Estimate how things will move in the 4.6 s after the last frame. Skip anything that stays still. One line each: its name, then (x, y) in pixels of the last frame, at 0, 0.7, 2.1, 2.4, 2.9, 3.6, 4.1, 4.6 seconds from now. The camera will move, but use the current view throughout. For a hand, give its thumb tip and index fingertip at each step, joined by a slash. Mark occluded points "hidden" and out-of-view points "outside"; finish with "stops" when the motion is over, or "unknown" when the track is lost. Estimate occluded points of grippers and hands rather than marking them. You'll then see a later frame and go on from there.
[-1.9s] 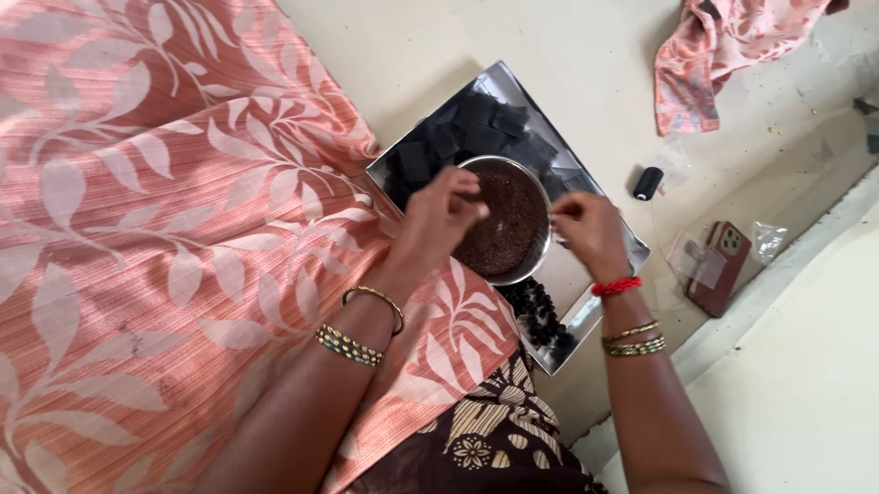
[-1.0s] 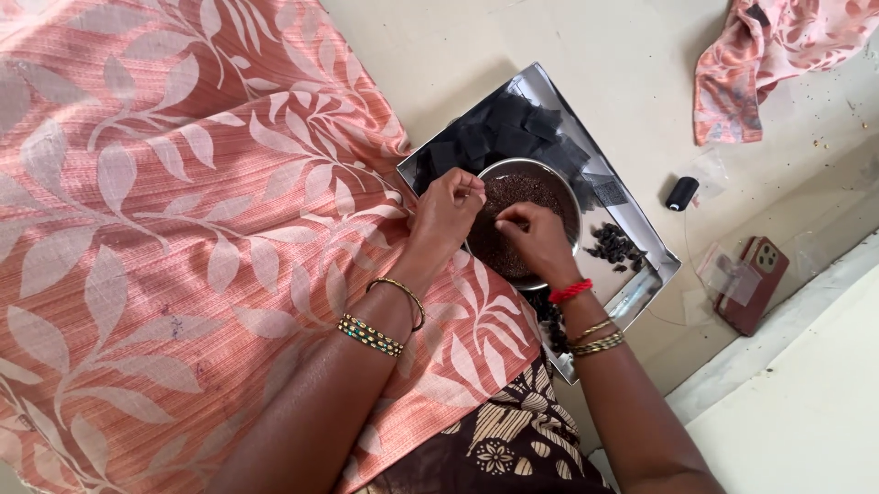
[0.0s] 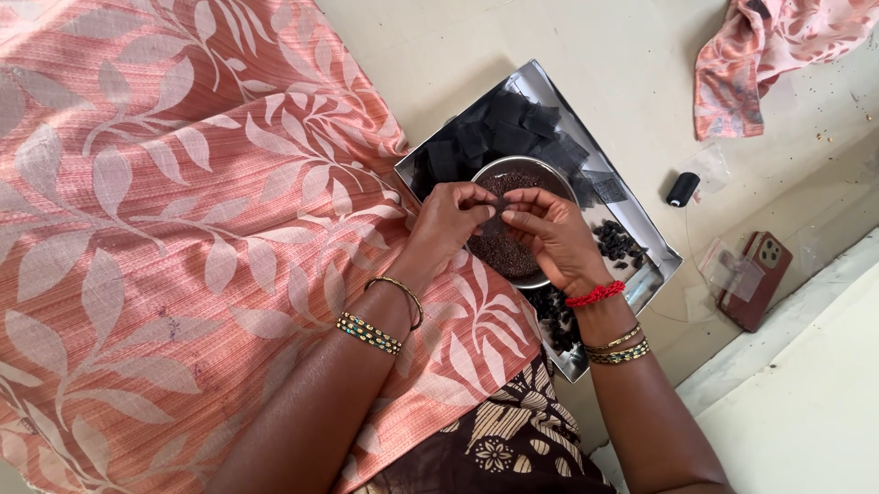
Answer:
small black fabric square: (499, 207) (484, 222) (489, 219) (492, 220) stops
right hand: (510, 215)/(510, 199) (507, 254)/(503, 238) (506, 219)/(496, 214) (512, 217)/(501, 211) (519, 216)/(511, 210) (508, 223)/(504, 211) (514, 214)/(514, 209) (514, 214)/(513, 210)

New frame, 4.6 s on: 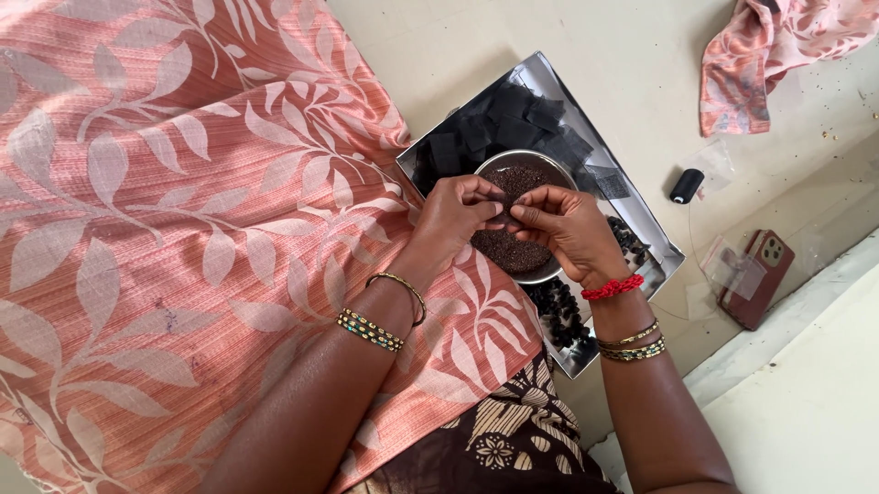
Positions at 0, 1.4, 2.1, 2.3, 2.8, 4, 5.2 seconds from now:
small black fabric square: (504, 211) (506, 205) (520, 200) (516, 200) (512, 200) (519, 202) hidden
right hand: (520, 207)/(519, 204) (526, 223)/(518, 201) (540, 196)/(533, 192) (535, 200)/(527, 195) (516, 202)/(509, 193) (527, 202)/(523, 195) (515, 211)/(514, 208)

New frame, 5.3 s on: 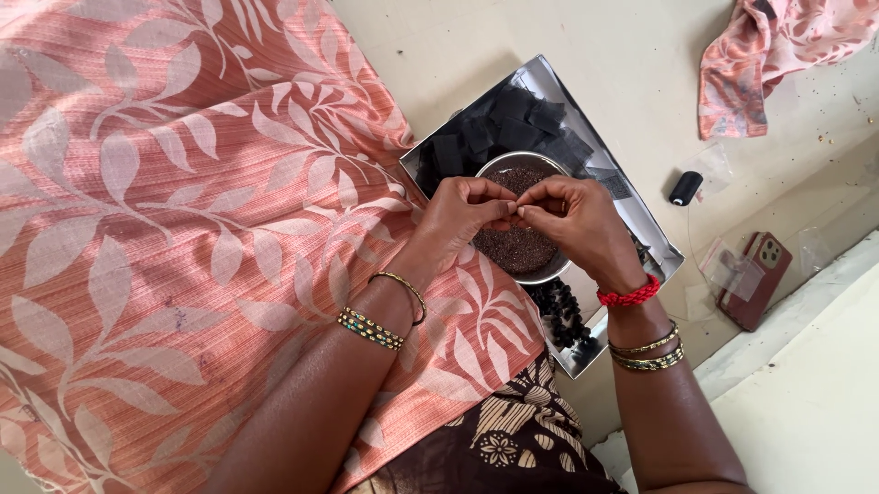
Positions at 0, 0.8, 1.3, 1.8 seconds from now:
right hand: (524, 211)/(519, 210) (530, 208)/(524, 208) (545, 200)/(539, 202) (531, 213)/(528, 211)

